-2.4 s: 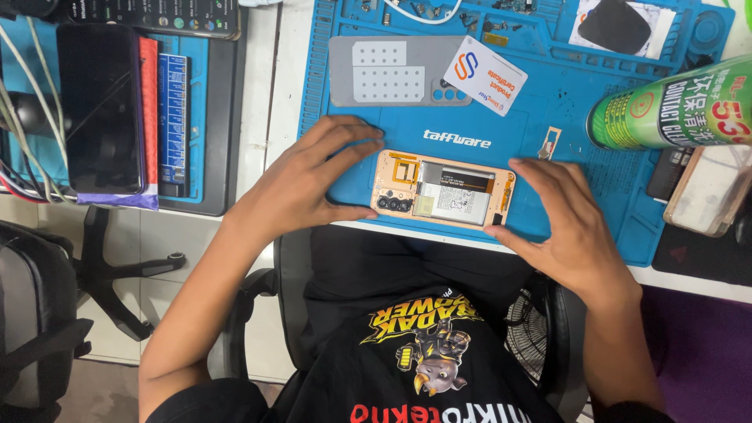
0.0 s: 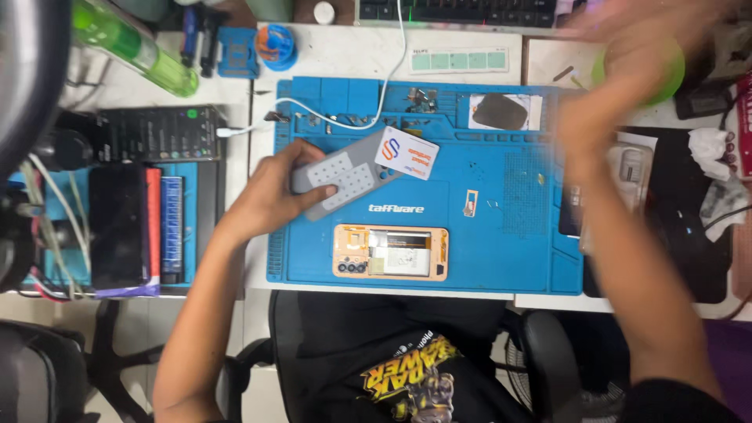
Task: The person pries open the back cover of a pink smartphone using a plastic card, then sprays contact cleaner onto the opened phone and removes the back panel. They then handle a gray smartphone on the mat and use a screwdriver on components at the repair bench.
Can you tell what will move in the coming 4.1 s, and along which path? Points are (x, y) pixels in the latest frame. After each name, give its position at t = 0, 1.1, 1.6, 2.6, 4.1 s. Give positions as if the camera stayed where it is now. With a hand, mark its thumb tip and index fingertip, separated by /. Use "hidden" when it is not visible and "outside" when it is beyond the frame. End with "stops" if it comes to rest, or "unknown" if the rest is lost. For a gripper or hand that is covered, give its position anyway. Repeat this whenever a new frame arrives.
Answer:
gray phone back cover: (343, 179) (324, 237) (264, 270) (133, 419) (349, 209)
left hand: (334, 193)/(322, 159) (341, 236)/(346, 213) (270, 272)/(253, 246) outside/(106, 404) (359, 205)/(314, 185)

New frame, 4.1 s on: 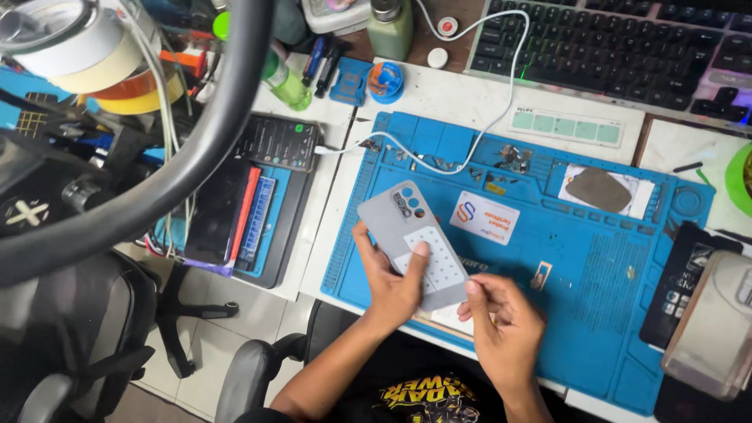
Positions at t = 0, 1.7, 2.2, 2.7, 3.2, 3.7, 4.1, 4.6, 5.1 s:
gray phone back cover: (412, 246) (428, 248) (403, 252) (438, 266) (458, 272) (414, 271) (413, 273) (503, 257) (484, 289)
blue electric screwdriver tool: hidden hidden hidden hidden hidden hidden hidden (14, 293) (279, 375)
right hand: (470, 287)/(472, 278) (463, 290)/(465, 293) (423, 296)/(430, 276) (474, 306)/(479, 305) (501, 326)/(498, 321) (458, 316)/(452, 316) (459, 315)/(452, 314) (533, 294)/(531, 295) (458, 399)/(478, 339)

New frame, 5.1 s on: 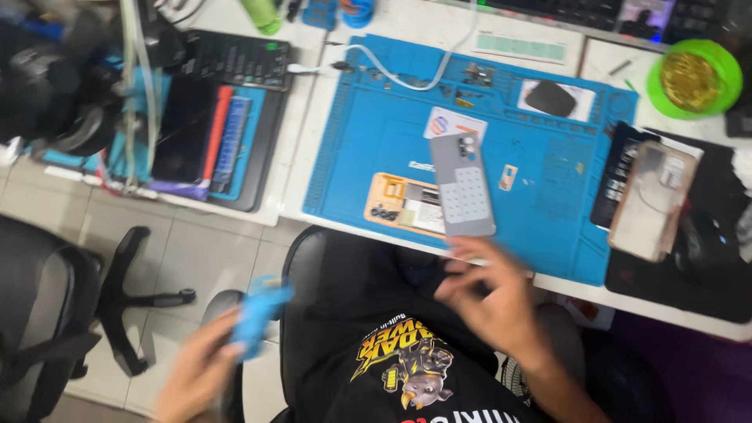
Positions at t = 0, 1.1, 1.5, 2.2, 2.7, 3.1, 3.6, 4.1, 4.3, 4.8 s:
gray phone back cover: (462, 184) (433, 164) (411, 159) stops
blue electric screwdriver tool: (259, 315) (500, 267) (514, 266) (543, 334) (537, 346) (532, 348) (546, 326) (528, 340) (526, 345) (492, 266)
left hand: (249, 338)/(252, 305) (438, 160)/(427, 133) (434, 234)/(441, 213) (398, 303)/(394, 280) (393, 309)/(383, 292) (387, 314)/(375, 295) (404, 292)/(427, 260) (403, 300)/(387, 284) (396, 302)/(388, 285) (372, 243)/(372, 225)
right hand: (445, 286)/(458, 235) (495, 267)/(487, 234) (501, 290)/(504, 250) (572, 371)/(555, 324) (566, 384)/(561, 339) (561, 374)/(550, 337) (545, 356)/(533, 318) (542, 365)/(522, 328) (550, 374)/(524, 335) (494, 303)/(474, 248)

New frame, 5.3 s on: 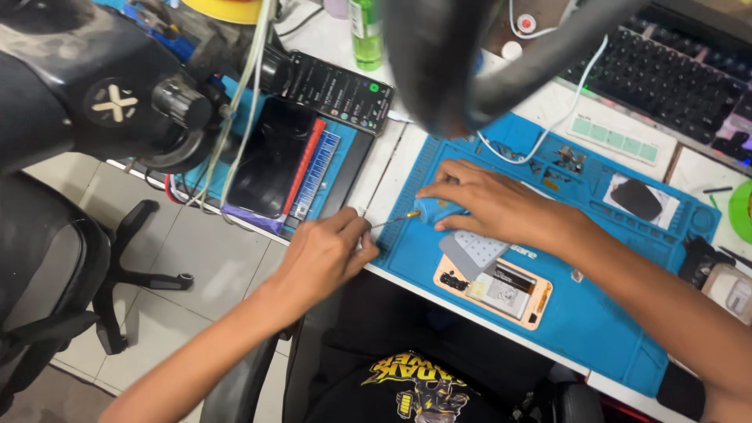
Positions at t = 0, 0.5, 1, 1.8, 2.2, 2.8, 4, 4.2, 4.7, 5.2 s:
blue electric screwdriver tool: (444, 211) (410, 164) (404, 173) (436, 201) (430, 203) (484, 247) (424, 192) stops
left hand: (372, 240)/(362, 236) (364, 238)/(360, 237) (370, 247)/(369, 236) (368, 257)/(376, 250) (366, 244)/(369, 236) (378, 287)/(378, 272) (357, 250)/(358, 247) stops
right hand: (439, 237)/(419, 199) (400, 160)/(396, 112) (375, 149)/(371, 104) (366, 159)/(357, 98) (416, 228)/(392, 199) (446, 274)/(400, 246) (371, 139)/(375, 81) (370, 148)/(370, 92) (361, 149)/(363, 83) (366, 149)/(375, 70)

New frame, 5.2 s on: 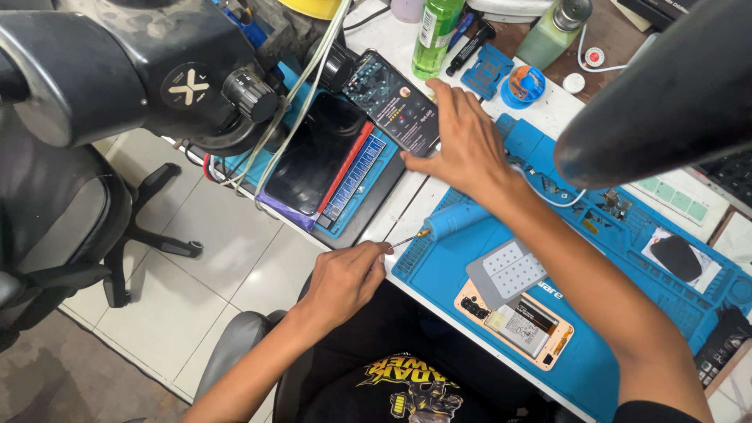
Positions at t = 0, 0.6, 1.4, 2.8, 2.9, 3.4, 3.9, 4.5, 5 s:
blue electric screwdriver tool: (461, 219) (467, 224) (473, 225) (489, 235) (501, 246) (541, 274) (543, 290) (552, 294) (553, 295)
black smartphone with lit screen: (394, 103) (396, 110) (399, 110) (405, 116) stops
left hand: (383, 258)/(386, 252) (382, 257)/(389, 248) (382, 259)/(391, 247) (393, 265)/(404, 250) (395, 271)/(405, 257) (427, 288)/(422, 257) (407, 122)/(383, 77) (385, 120)/(378, 114) (409, 118)/(410, 82)
right hand: (406, 157)/(431, 80) (404, 189)/(408, 104) (422, 172)/(424, 111) (435, 266)/(419, 237) (447, 272)/(425, 241) (480, 282)/(460, 247) (486, 298)/(467, 263) (488, 302)/(474, 268) (492, 302)/(476, 269)

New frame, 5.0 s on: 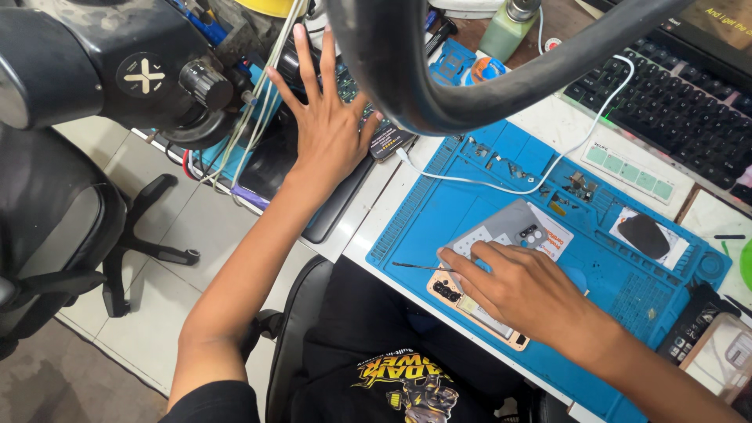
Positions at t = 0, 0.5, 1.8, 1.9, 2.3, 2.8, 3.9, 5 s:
blue electric screwdriver tool: (519, 274) (523, 274) outside outside outside outside outside outside
left hand: (380, 112)/(377, 78) (379, 115)/(369, 78) (521, 385)/(512, 375) (519, 392)/(510, 381) (512, 408)/(507, 395) outside/(506, 402) outside/(494, 399) (503, 419)/(496, 401)
right hand: (463, 284)/(446, 252) (466, 283)/(449, 252) outside/(589, 381) outside/(592, 390) outside/(587, 409) outside/(577, 421) outside outside

